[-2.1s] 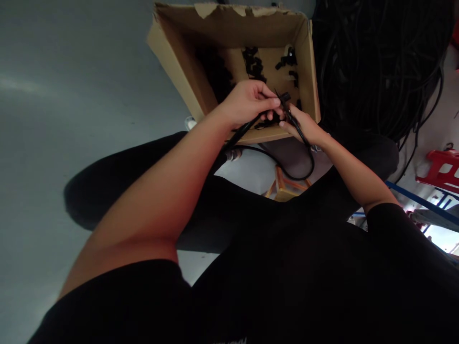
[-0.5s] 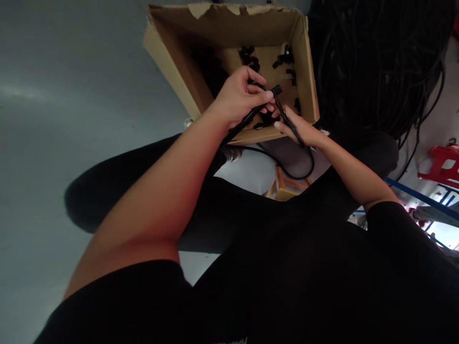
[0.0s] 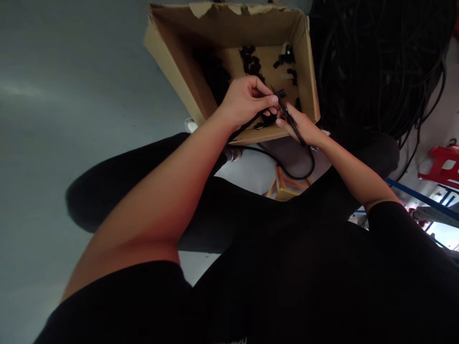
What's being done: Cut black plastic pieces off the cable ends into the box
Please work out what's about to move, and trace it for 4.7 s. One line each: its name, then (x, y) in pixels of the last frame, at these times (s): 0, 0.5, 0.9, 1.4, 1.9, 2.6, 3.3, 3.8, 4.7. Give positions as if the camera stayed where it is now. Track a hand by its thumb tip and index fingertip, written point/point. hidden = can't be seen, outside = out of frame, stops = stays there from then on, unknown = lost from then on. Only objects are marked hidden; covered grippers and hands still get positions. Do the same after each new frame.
black rubber cable: (238, 132) (235, 134) (230, 131) (228, 133) (233, 131) (233, 134) (232, 135) (225, 136) (238, 135)
left hand: (285, 99)/(265, 96) (285, 103)/(267, 98) (280, 100)/(267, 101) (282, 103)/(270, 111) (267, 100)/(268, 97) (281, 104)/(268, 96) (280, 103)/(265, 101) (282, 104)/(271, 113) (282, 108)/(272, 101)
right hand: (267, 121)/(270, 115) (270, 117)/(276, 115) (273, 119)/(279, 116) (274, 120)/(279, 117) (276, 120)/(277, 116) (275, 121)/(278, 116) (276, 117)/(282, 116) (275, 120)/(279, 116) (269, 123)/(279, 115)

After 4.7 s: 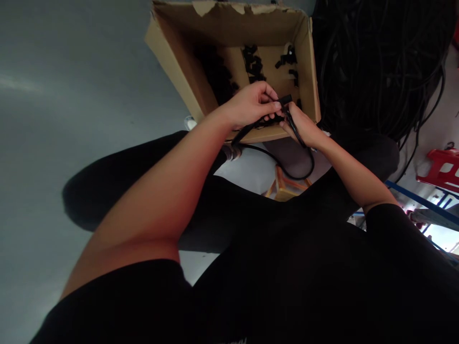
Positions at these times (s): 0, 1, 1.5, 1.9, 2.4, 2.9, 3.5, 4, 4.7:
black rubber cable: (240, 135) (236, 137) (234, 136) (237, 134) (232, 135) (243, 148) stops
left hand: (284, 110)/(274, 102) (279, 108)/(270, 102) (282, 100)/(274, 111) (278, 94)/(271, 103) (278, 106)/(269, 107) (280, 106)/(267, 102) (275, 106)/(265, 99) (279, 103)/(270, 102) (280, 98)/(263, 95)

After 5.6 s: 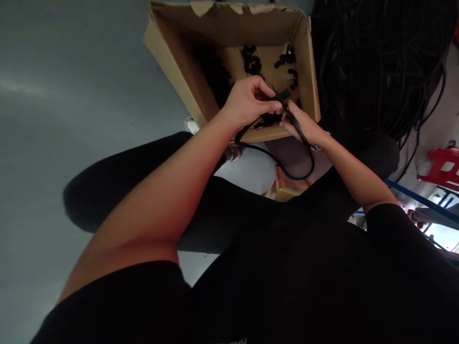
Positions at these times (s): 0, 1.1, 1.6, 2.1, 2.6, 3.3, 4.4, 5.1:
left hand: (288, 109)/(270, 95) (292, 108)/(272, 95) (293, 109)/(274, 96) (292, 109)/(272, 96) (287, 110)/(270, 98) (290, 108)/(269, 100) (284, 112)/(275, 107) (285, 111)/(270, 115)
right hand: (273, 125)/(275, 112) (275, 124)/(274, 111) (276, 121)/(276, 110) (277, 122)/(276, 109) (276, 123)/(275, 109) (271, 121)/(278, 116) (277, 119)/(284, 117) (279, 129)/(285, 124)

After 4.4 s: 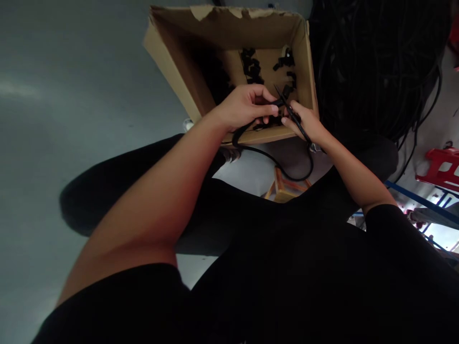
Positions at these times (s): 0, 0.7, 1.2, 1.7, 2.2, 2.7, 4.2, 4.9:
left hand: (283, 114)/(273, 108) (283, 113)/(268, 116) (274, 87)/(261, 96) (284, 100)/(267, 91) (284, 98)/(269, 93) (282, 101)/(274, 97) unknown
right hand: (276, 121)/(283, 118) (278, 130)/(283, 126) (275, 123)/(283, 125) (269, 130)/(275, 114) (272, 130)/(276, 114) (270, 121)/(275, 117) (275, 131)/(282, 125) (274, 123)/(285, 122)

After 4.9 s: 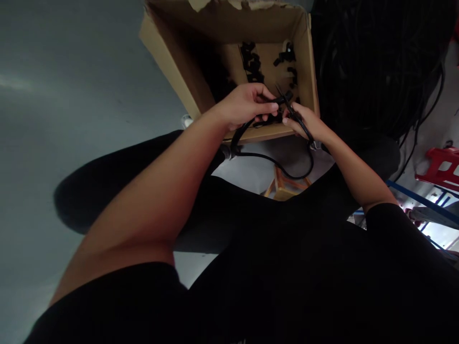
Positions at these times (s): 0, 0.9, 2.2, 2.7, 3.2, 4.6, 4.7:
left hand: (283, 114)/(272, 105) (275, 97)/(272, 93) (286, 105)/(269, 98) (287, 104)/(268, 105) (285, 100)/(274, 115) (284, 102)/(268, 93) (285, 101)/(268, 97)
right hand: (275, 120)/(285, 119) (272, 121)/(278, 115) (270, 118)/(280, 118) (272, 121)/(278, 118) (274, 125)/(278, 120) (274, 129)/(273, 115) (273, 130)/(272, 115)

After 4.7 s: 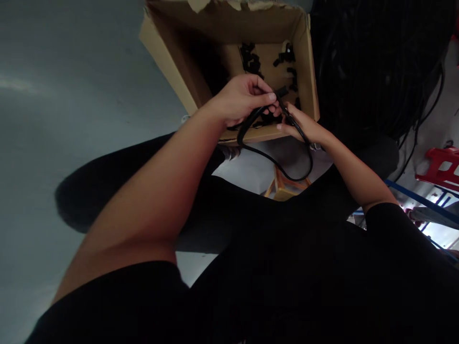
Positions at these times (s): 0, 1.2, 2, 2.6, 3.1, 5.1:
black rubber cable: (241, 135) (238, 139) (237, 139) (233, 141) (234, 135) (236, 135)
left hand: (285, 101)/(267, 97) (282, 100)/(264, 92) (280, 101)/(265, 98) (280, 101)/(267, 111) (275, 97)/(267, 92) (281, 98)/(265, 87)
right hand: (273, 130)/(272, 115) (267, 116)/(276, 116) (272, 120)/(278, 115) (274, 127)/(280, 115) (275, 112)/(285, 112) (265, 122)/(272, 113)

